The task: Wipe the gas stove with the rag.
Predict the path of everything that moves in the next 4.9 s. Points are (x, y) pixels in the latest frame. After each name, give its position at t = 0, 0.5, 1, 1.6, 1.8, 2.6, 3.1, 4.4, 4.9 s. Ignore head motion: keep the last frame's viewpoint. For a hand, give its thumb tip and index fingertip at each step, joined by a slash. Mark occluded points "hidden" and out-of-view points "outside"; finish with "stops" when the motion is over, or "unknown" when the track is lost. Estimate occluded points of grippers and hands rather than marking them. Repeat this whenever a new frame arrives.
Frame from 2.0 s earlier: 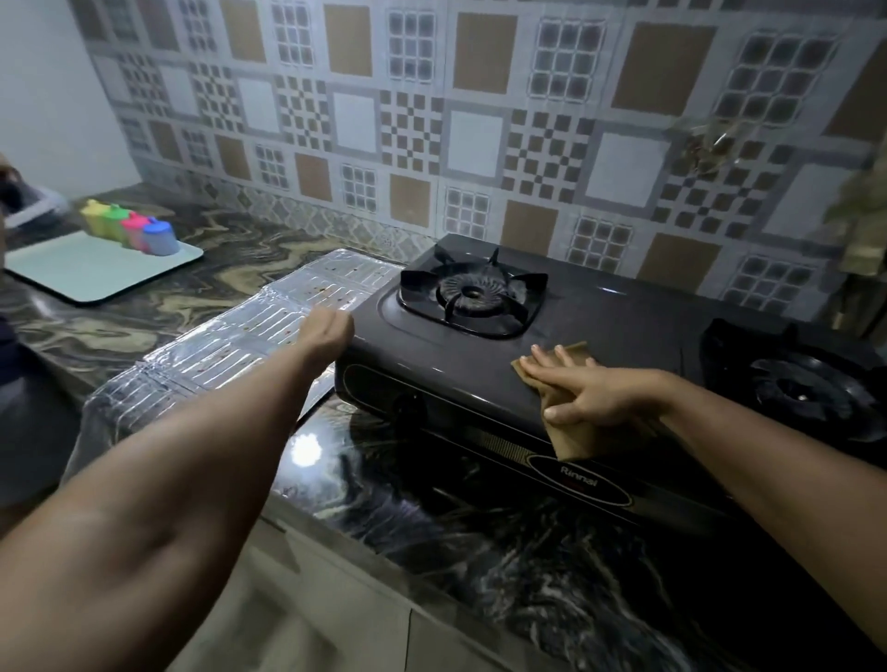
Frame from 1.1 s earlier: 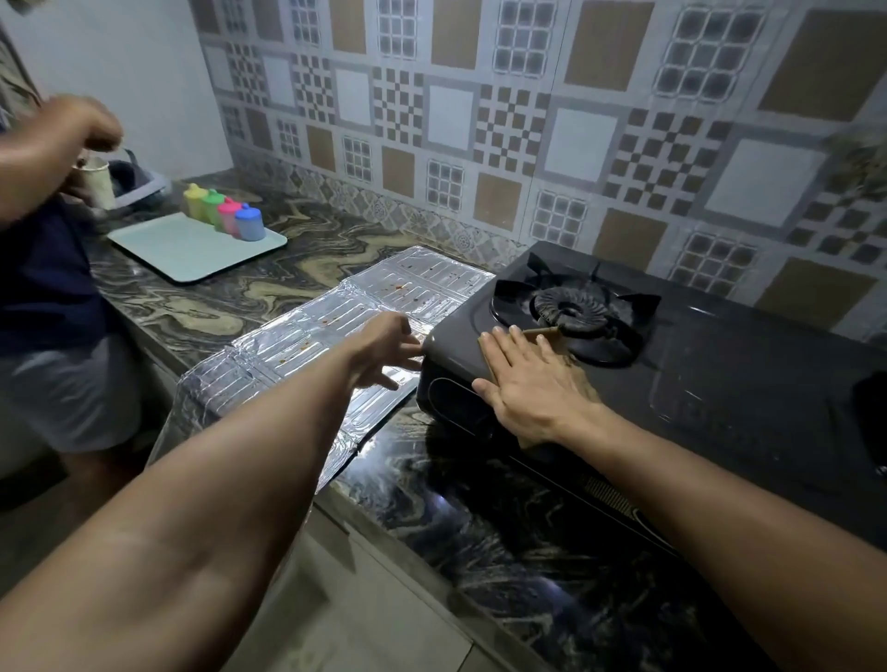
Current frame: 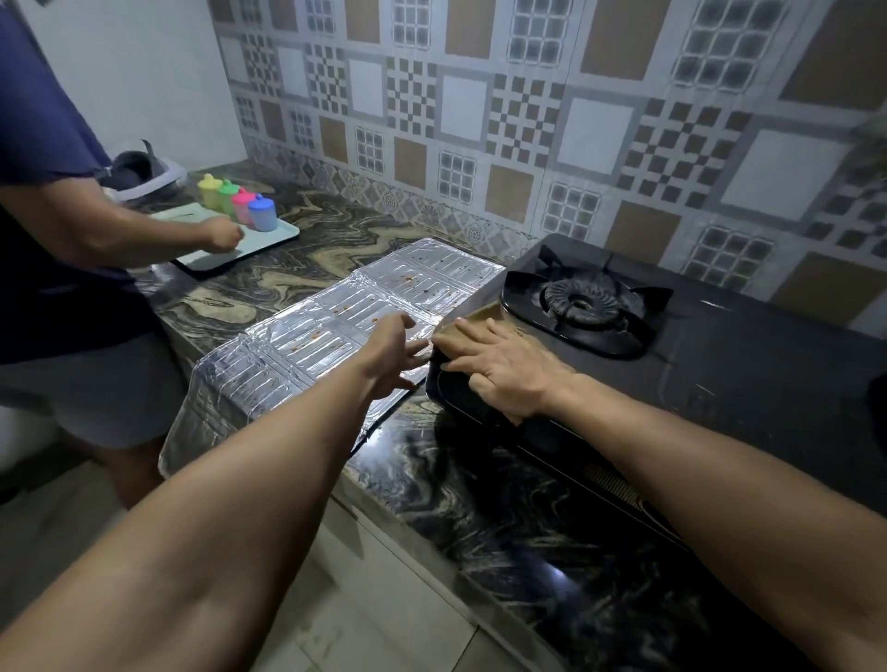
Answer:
brown rag: (474, 341) (647, 410) outside outside outside outside (881, 498) (528, 334) (391, 341)
left hand: (413, 326)/(424, 328) (529, 345)/(519, 316) (745, 444)/(735, 401) (880, 519)/(842, 451) outside outside (773, 465)/(796, 485) (529, 264)/(516, 274) (390, 243)/(386, 266)
right hand: (469, 376)/(437, 363) (618, 449)/(583, 376) (856, 567)/(833, 472) outside outside outside outside (535, 310)/(519, 301) (394, 308)/(373, 274)

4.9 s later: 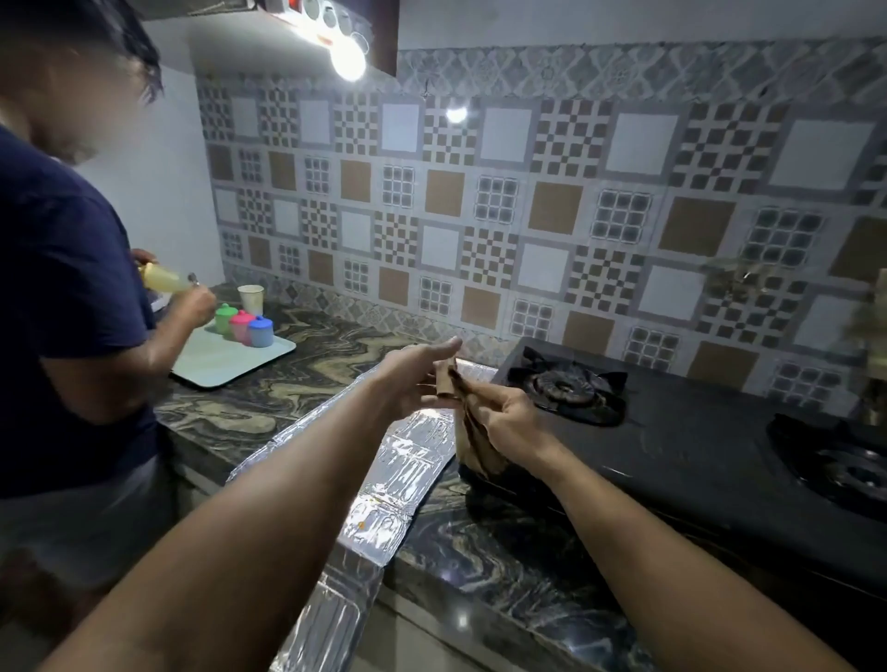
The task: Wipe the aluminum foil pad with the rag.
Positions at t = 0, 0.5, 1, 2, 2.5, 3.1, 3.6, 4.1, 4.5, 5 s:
brown rag: (468, 423) (411, 431) (388, 418) (343, 487) (330, 474) (366, 508) (339, 539) (372, 493) (401, 501) (356, 506)
aluminum foil pad: (388, 457) (388, 457) (363, 451) (374, 449) (376, 446) (379, 450) (384, 449) stops
left hand: (465, 354)/(459, 370) (417, 415)/(409, 417) (267, 530)/(264, 537) (222, 577)/(238, 571) (217, 559)/(243, 560) (209, 570)/(244, 568) (220, 560)/(250, 558) (216, 571)/(237, 572) (217, 566)/(232, 568) (217, 553)/(250, 550)
right hand: (470, 398)/(450, 376) (454, 387)/(378, 417) (388, 413)/(381, 419) (336, 493)/(315, 483) (352, 469)/(338, 464) (375, 535)/(353, 525) (356, 558)/(318, 556) (383, 497)/(367, 506) (412, 490)/(399, 509) (376, 471)/(370, 451)

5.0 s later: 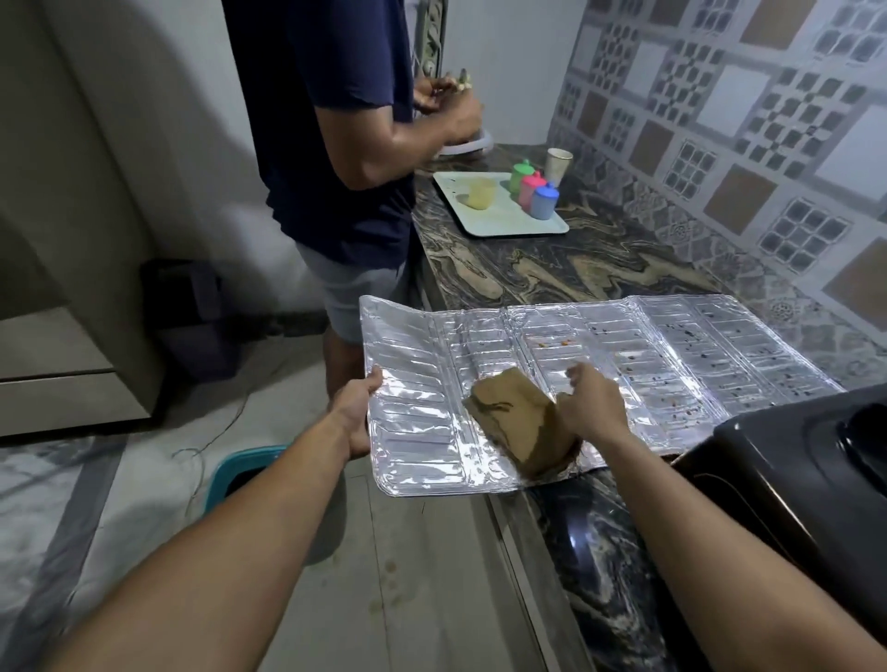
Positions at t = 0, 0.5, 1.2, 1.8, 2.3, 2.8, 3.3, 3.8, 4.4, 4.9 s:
brown rag: (521, 420) (502, 397) (409, 429) (404, 459) (520, 365) (501, 379) (466, 328) (477, 343) (432, 323) (384, 323)
aluminum foil pad: (589, 384) (573, 373) (558, 366) (564, 368) (581, 374) (556, 344) (530, 316) (542, 332) (535, 331) (520, 318)
left hand: (387, 371)/(414, 387) (385, 374)/(413, 390) (371, 363)/(419, 386) (369, 357)/(416, 376) (385, 370)/(404, 376) (392, 392)/(393, 371) (387, 384)/(386, 364) (389, 391)/(392, 364) (373, 342)/(398, 358) (363, 315)/(398, 322)
right hand: (561, 402)/(568, 377) (480, 408)/(490, 371) (415, 453)/(391, 432) (454, 484)/(394, 468) (525, 379)/(508, 365) (478, 379)/(476, 349) (449, 324)/(450, 305) (461, 338)/(450, 326) (436, 318)/(431, 322) (386, 309)/(376, 297)

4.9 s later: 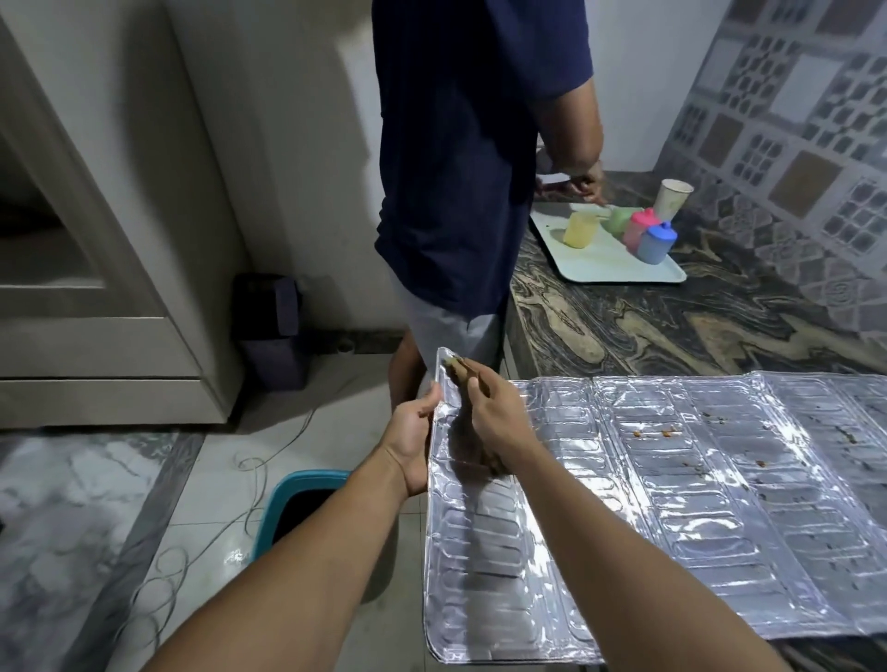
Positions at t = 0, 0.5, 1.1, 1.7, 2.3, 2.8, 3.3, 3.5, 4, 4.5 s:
brown rag: (467, 392) (453, 409) (487, 449) (600, 455) (692, 489) (716, 508) (668, 515) (753, 536) (768, 554) (754, 508)
aluminum foil pad: (696, 485) (709, 486) (702, 489) (714, 491) (718, 501) stops
left hand: (446, 384)/(484, 393) (392, 358)/(483, 386) (452, 389)/(489, 413) (467, 446)/(437, 418) (595, 508)/(571, 439) (628, 548)/(587, 445) (617, 558)/(566, 435) (615, 558)/(566, 435) (613, 558)/(571, 440) (614, 561)/(576, 439)
right hand: (471, 377)/(461, 359) (473, 409)/(445, 398) (497, 445)/(479, 426) (590, 446)/(585, 415) (671, 492)/(688, 458) (698, 509)/(715, 479) (663, 516)/(670, 477) (742, 527)/(779, 511) (747, 534)/(810, 542) (715, 486)/(763, 475)

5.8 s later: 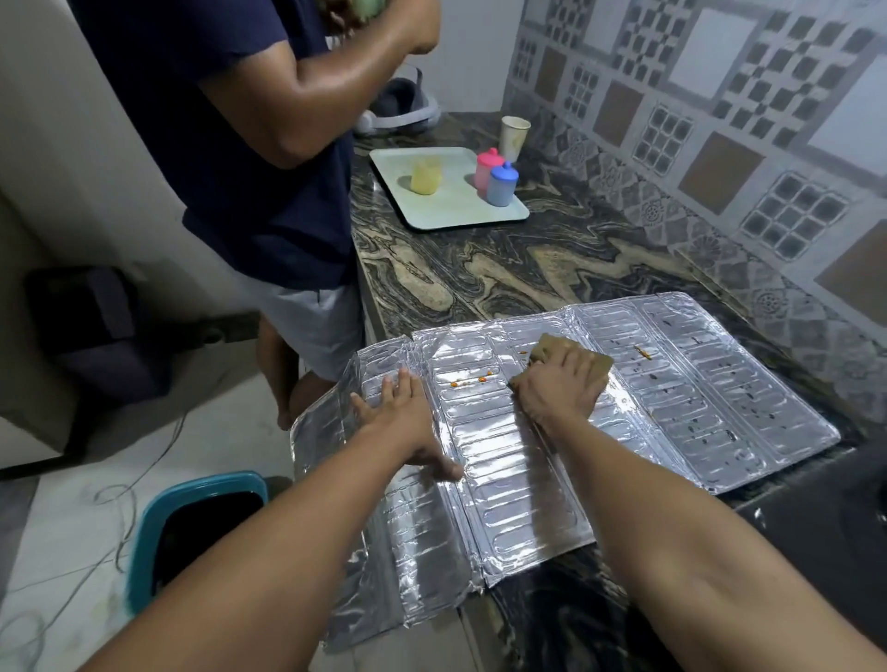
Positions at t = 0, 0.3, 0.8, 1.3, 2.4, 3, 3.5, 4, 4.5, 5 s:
brown rag: (565, 367) (543, 347) (500, 382) (526, 397) (470, 370) (502, 424) (495, 437) (471, 423) (550, 443) (541, 443)
aluminum foil pad: (541, 423) (541, 423) (541, 423) (541, 423) (541, 423) (541, 423) (541, 423) (519, 418) (503, 417) (498, 413)
left hand: (459, 478)/(411, 369) (458, 477)/(412, 371) (462, 476)/(413, 371) (462, 476)/(411, 371) (463, 476)/(409, 369) (461, 480)/(410, 369) (443, 487)/(410, 368) (432, 462)/(410, 374) (441, 420)/(409, 374) (428, 420)/(413, 333)
right hand: (530, 369)/(571, 343) (518, 344)/(536, 319) (487, 392)/(484, 361) (599, 362)/(619, 336) (444, 372)/(443, 338) (473, 449)/(462, 419) (536, 413)/(538, 397) (461, 446)/(468, 403) (529, 451)/(557, 418) (521, 451)/(549, 419)

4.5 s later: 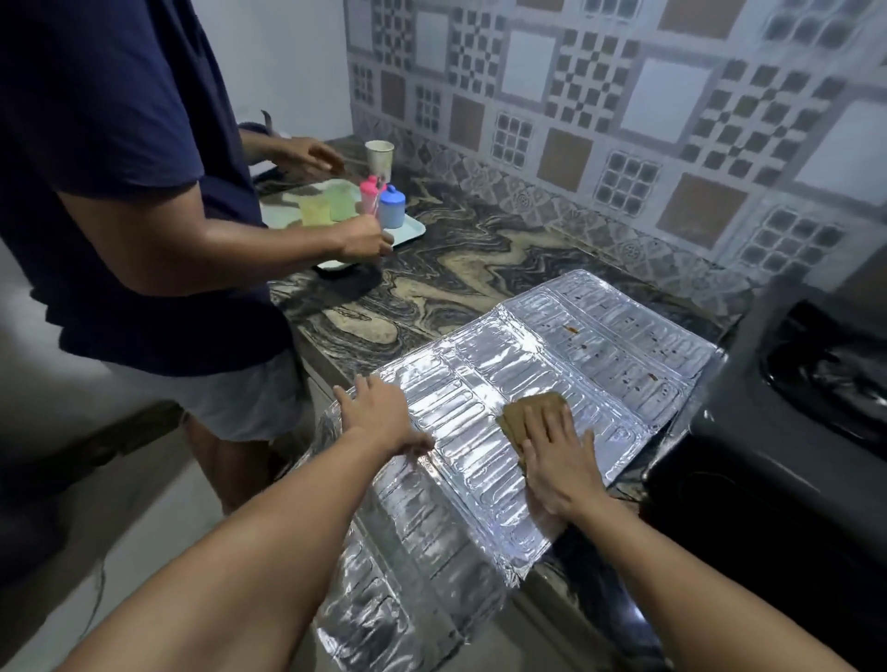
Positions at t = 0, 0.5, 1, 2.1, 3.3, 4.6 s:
brown rag: (535, 423) (527, 425) (513, 427) (588, 399) (550, 354) (537, 322)
aluminum foil pad: (485, 416) (480, 414) (484, 414) (455, 433) (465, 433) (468, 423)
left hand: (439, 441)/(389, 411) (427, 446)/(378, 372) (463, 444)/(431, 365) (457, 437)/(450, 366) (473, 398)/(443, 351) (470, 397)/(439, 332)
right hand: (522, 436)/(531, 399) (516, 439)/(525, 402) (503, 440)/(512, 402) (568, 397)/(594, 378) (547, 357)/(531, 349) (539, 340)/(541, 330)

